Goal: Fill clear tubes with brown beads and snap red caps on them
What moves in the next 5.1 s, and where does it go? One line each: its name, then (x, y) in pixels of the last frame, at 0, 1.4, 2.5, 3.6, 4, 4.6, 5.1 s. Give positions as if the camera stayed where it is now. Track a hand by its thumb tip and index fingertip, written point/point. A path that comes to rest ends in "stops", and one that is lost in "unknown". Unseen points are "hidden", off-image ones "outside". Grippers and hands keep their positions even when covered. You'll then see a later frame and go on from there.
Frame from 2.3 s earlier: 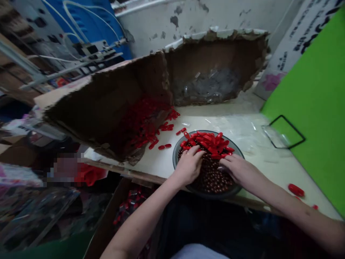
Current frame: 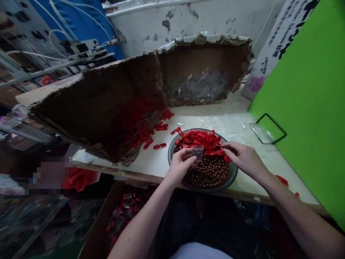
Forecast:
clear plastic tube: (197, 153) (206, 160) (205, 166) (140, 170) hidden hidden hidden
red plastic cap: (220, 153) (212, 152) (211, 161) (144, 165) hidden hidden hidden
left hand: (198, 155)/(196, 150) (208, 159)/(209, 158) (209, 161)/(210, 163) (152, 166)/(152, 164) unknown
right hand: (224, 150)/(219, 148) (215, 156)/(209, 147) (214, 131)/(205, 137) (244, 134)/(239, 134) (235, 137)/(232, 133) (233, 131)/(231, 129) (219, 157)/(210, 153)

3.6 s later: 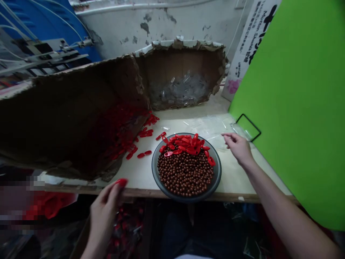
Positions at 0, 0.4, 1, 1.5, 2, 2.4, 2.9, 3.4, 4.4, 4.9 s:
clear plastic tube: hidden hidden hidden (197, 163) (200, 170) (193, 168) (183, 165) (181, 163) (178, 164) (167, 162)
clear plastic tube: hidden hidden hidden (188, 156) (137, 172) (144, 176) stops
right hand: (224, 137)/(220, 137) (218, 138)/(215, 135) (215, 133)/(214, 132) (200, 166)/(192, 161) (203, 170)/(201, 170) (189, 173)/(187, 174) (186, 169)/(184, 164) (184, 168)/(183, 159) (184, 166)/(181, 157) (210, 153)/(208, 152)

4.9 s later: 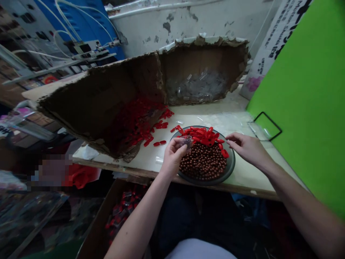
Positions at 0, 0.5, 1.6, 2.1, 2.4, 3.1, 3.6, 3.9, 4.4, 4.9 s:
clear plastic tube: (186, 143) (191, 148) (200, 150) (203, 154) (205, 154) (204, 158) (213, 165) (210, 165) (141, 168) hidden
red plastic cap: (224, 153) (224, 150) (208, 144) (209, 146) (209, 146) (207, 152) (221, 163) (218, 166) (145, 163) hidden
left hand: (189, 146)/(186, 142) (192, 151)/(193, 144) (202, 150)/(203, 148) (204, 149)/(205, 149) (205, 150)/(206, 151) (205, 153)/(208, 156) (223, 164)/(220, 171) (221, 166)/(216, 173) (147, 166)/(146, 166) (123, 197)/(120, 197)
right hand: (225, 143)/(223, 142) (224, 154)/(226, 150) (204, 144)/(206, 142) (210, 148)/(207, 143) (211, 151)/(209, 142) (213, 163)/(208, 149) (209, 130)/(192, 142) (206, 137)/(191, 139) (254, 129)/(251, 128) (237, 141)/(237, 140)

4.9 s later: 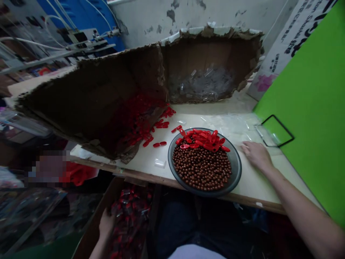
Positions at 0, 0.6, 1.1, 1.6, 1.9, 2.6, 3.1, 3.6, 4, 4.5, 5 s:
clear plastic tube: hidden (218, 159) (222, 161) (216, 159) (213, 158) (205, 156) (207, 160) (204, 161) (209, 160) (213, 157) (199, 151)
clear plastic tube: hidden (211, 152) (153, 164) (158, 164) stops
left hand: (120, 200)/(117, 199) (211, 151)/(212, 150) (155, 160)/(154, 157) (170, 158)/(169, 150) (189, 165)/(191, 156) (205, 164)/(206, 151) (209, 170)/(209, 156) (207, 171)/(207, 158) (212, 174)/(212, 154) (212, 171)/(214, 153) (200, 156)/(200, 151)
right hand: (242, 146)/(242, 144) (222, 163)/(216, 156) (225, 163)/(221, 159) (211, 162)/(208, 167) (201, 164)/(199, 164) (207, 158)/(206, 148) (215, 158)/(210, 149) (213, 164)/(212, 157) (218, 157)/(216, 151) (221, 154)/(219, 148) (219, 147)/(214, 142)

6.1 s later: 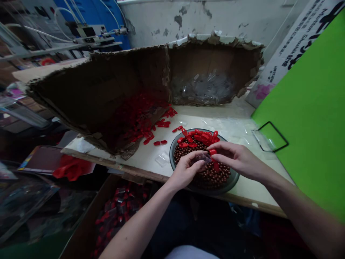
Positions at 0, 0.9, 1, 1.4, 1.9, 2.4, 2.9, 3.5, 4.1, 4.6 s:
clear plastic tube: (204, 158) (205, 162) (206, 162) (207, 164) (214, 174) (202, 187) hidden hidden hidden hidden
red plastic cap: (213, 155) (211, 160) (210, 160) (212, 158) (224, 174) (211, 187) hidden hidden hidden hidden
clear plastic tube: (161, 161) (161, 161) (161, 161) (161, 161) (161, 161) (161, 161) (161, 161) (168, 162) (178, 163) (211, 163)
left hand: (206, 161)/(209, 153) (206, 165)/(211, 158) (206, 165)/(210, 158) (210, 163)/(209, 159) (220, 172)/(222, 175) (205, 184)/(208, 186) (111, 206)/(109, 207) (160, 164)/(165, 156) (168, 160)/(177, 156) (192, 155)/(193, 144)
right hand: (213, 156)/(208, 151) (211, 163)/(206, 156) (210, 161)/(205, 154) (233, 162)/(228, 146) (224, 138)/(200, 138) (217, 147)/(192, 146) (253, 147)/(255, 144) (229, 153)/(227, 149) (185, 164)/(181, 155) (214, 163)/(212, 166)

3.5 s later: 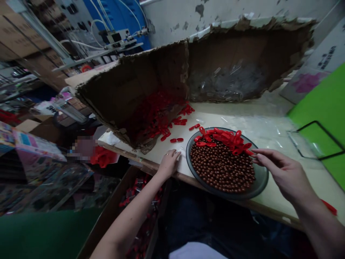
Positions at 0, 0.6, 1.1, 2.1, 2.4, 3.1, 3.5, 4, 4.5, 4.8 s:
clear plastic tube: (185, 159) (195, 161) (232, 165) (230, 152) (232, 153) (232, 152) (228, 153) (211, 152) (202, 151) (215, 157)
red plastic cap: hidden hidden hidden hidden hidden hidden hidden hidden (230, 142) (231, 152)
left hand: (177, 160)/(182, 153) (186, 158)/(195, 154) (211, 154)/(212, 144) (233, 162)/(232, 151) (238, 165)/(234, 152) (237, 166)/(231, 149) (233, 167)/(227, 151) (213, 157)/(207, 152) (204, 155)/(205, 149) (217, 159)/(218, 153)
right hand: (256, 155)/(253, 151) (204, 163)/(200, 154) (235, 165)/(233, 168) (240, 156)/(233, 149) (237, 153)/(233, 147) (234, 153)/(230, 150) (227, 150)/(224, 145) (233, 144)/(229, 142) (227, 146)/(225, 141) (239, 160)/(230, 143)

